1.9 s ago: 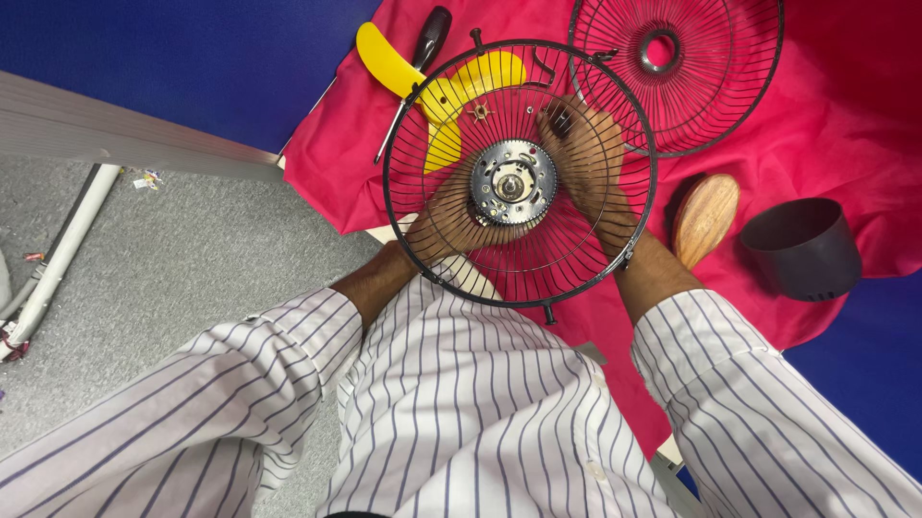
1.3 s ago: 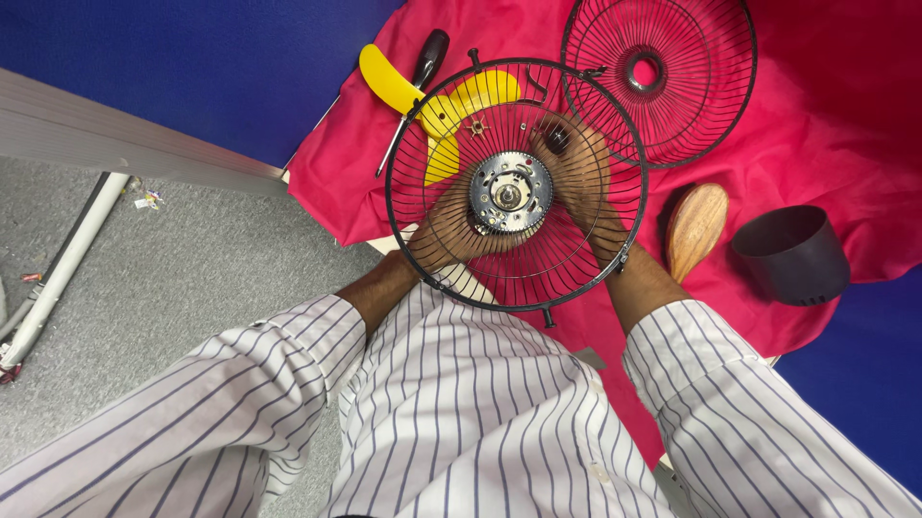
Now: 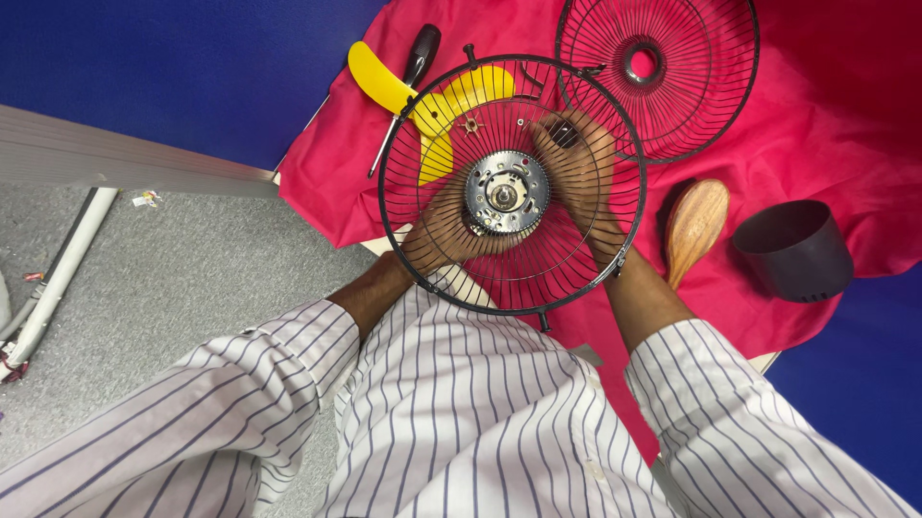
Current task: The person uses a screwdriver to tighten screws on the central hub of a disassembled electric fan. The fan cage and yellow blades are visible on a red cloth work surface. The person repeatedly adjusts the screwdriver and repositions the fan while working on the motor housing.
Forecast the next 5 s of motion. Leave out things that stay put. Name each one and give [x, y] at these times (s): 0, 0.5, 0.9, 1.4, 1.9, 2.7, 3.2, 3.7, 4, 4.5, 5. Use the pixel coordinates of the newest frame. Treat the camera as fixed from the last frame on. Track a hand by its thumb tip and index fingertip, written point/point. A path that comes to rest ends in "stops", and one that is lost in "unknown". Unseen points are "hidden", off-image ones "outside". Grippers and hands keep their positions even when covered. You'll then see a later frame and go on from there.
fan motor with black wire cage: [506, 191] [485, 201] [499, 226] [513, 230] [524, 231] [510, 228] [516, 229] [516, 225] [520, 227] [513, 221] [514, 220]
black-handled screwdriver: [566, 138] [711, 238] [579, 269] [582, 252] [595, 245] [558, 268] [580, 246] [571, 230] [584, 229] [641, 286] [649, 276]
left hand: [519, 240]/[515, 175] [499, 257]/[501, 183] [497, 281]/[486, 199] [497, 283]/[494, 202] [502, 282]/[498, 199] [504, 283]/[503, 203] [503, 283]/[502, 199] [505, 281]/[501, 199] [510, 281]/[505, 200] [516, 276]/[515, 197] [520, 273]/[523, 203]
right hand: [531, 126]/[541, 126] [684, 184]/[685, 191] [547, 250]/[555, 242] [546, 242]/[553, 224] [563, 244]/[565, 235] [524, 264]/[536, 230] [543, 255]/[563, 209] [539, 242]/[559, 191] [546, 252]/[553, 223] [646, 231]/[675, 185] [703, 245]/[765, 249]

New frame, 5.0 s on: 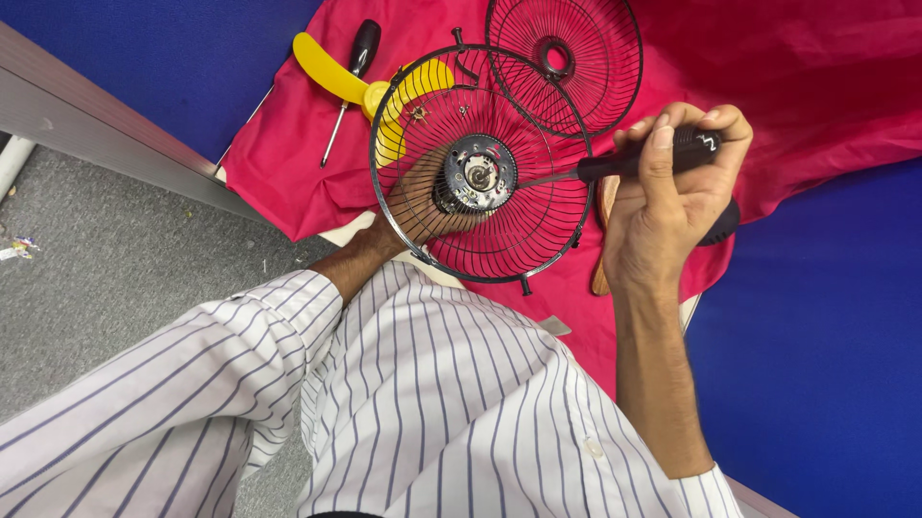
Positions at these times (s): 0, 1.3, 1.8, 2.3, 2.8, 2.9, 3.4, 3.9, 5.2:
black-handled screwdriver: [617, 164] [573, 154] [568, 159] [568, 162] [569, 160] [570, 166] [571, 159] [571, 159] [578, 157]
right hand: [655, 126]/[695, 124] [555, 137]/[632, 70] [567, 149]/[633, 79] [549, 166]/[615, 89] [567, 159]/[631, 77] [556, 165]/[620, 92] [566, 154]/[628, 75] [563, 155]/[611, 91] [567, 161]/[612, 78]

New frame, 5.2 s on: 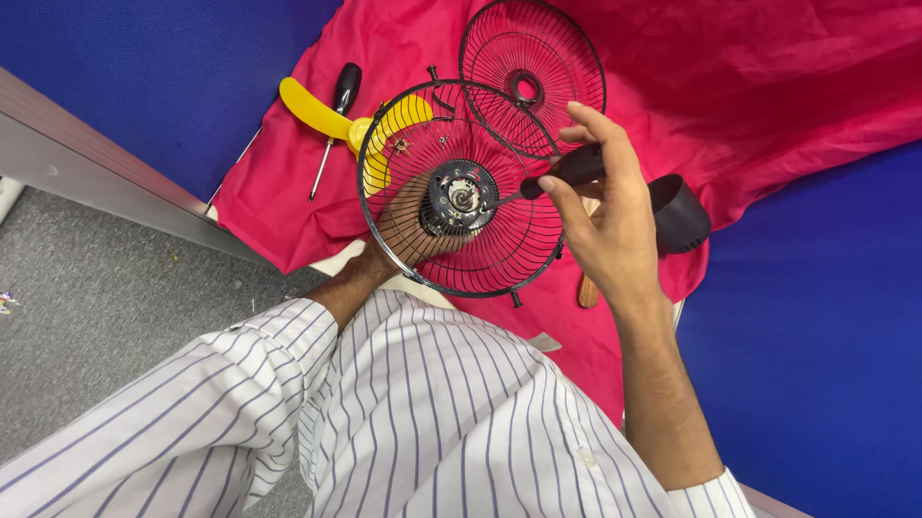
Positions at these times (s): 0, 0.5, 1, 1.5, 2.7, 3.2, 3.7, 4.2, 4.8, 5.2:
black-handled screwdriver: [550, 180] [552, 180] [551, 186] [552, 180] [555, 178] [558, 176] [556, 172] [558, 170] [568, 171] [569, 166]
right hand: [541, 184]/[573, 110] [539, 176]/[593, 99] [536, 182]/[577, 115] [551, 184]/[592, 111] [544, 169]/[594, 105] [554, 171]/[589, 93] [542, 164]/[583, 93] [550, 172]/[578, 88] [555, 169]/[593, 91] [559, 172]/[594, 72]

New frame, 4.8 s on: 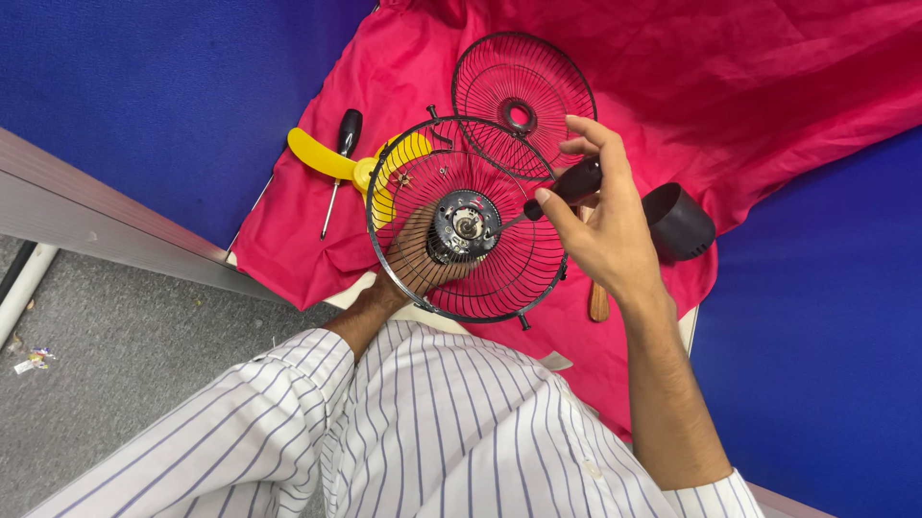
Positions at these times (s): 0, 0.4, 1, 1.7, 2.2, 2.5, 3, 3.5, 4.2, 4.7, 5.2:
right hand: [540, 197]/[566, 125] [542, 200]/[563, 110] [540, 190]/[581, 111] [531, 199]/[563, 117] [533, 195]/[554, 121] [536, 201]/[554, 123] [541, 197]/[567, 137] [527, 201]/[548, 120] [538, 201]/[560, 125] stops

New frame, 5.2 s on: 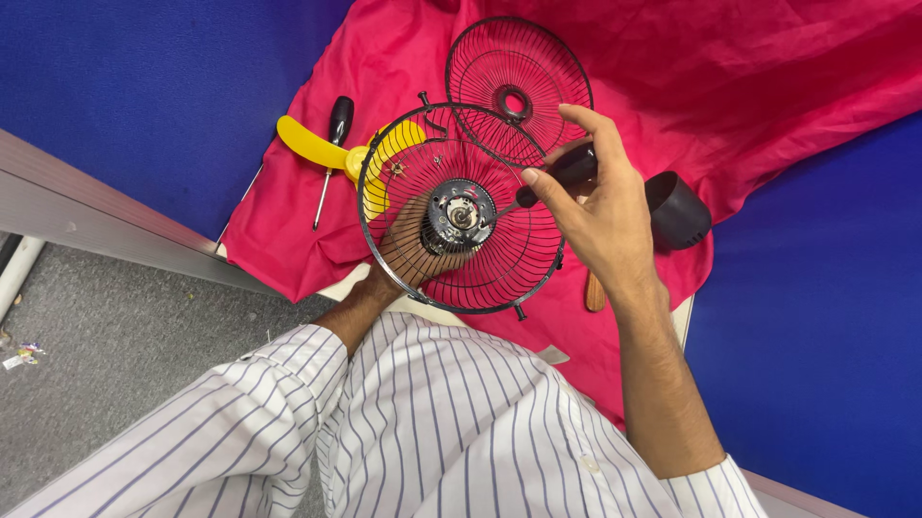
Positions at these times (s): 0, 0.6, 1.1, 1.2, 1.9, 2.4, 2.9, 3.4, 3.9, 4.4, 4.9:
right hand: [532, 181]/[565, 115] [532, 179]/[561, 110] [531, 182]/[561, 111] [530, 178]/[564, 114] [543, 189]/[578, 105] [546, 189]/[576, 106] [534, 185]/[570, 116] [541, 177]/[584, 109] [548, 189]/[577, 114] [537, 181]/[572, 123] [540, 181]/[573, 105]

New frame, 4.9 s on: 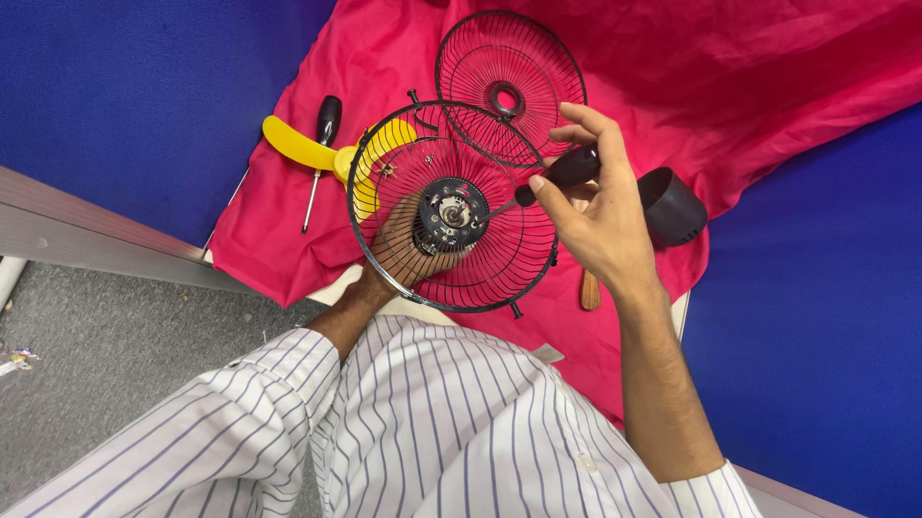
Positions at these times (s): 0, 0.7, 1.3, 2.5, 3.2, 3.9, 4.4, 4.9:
right hand: [532, 183]/[564, 107] [538, 186]/[566, 107] [530, 187]/[556, 122] [533, 189]/[574, 112] [526, 188]/[560, 112] [530, 181]/[565, 111] [525, 180]/[551, 105] [513, 182]/[537, 119]

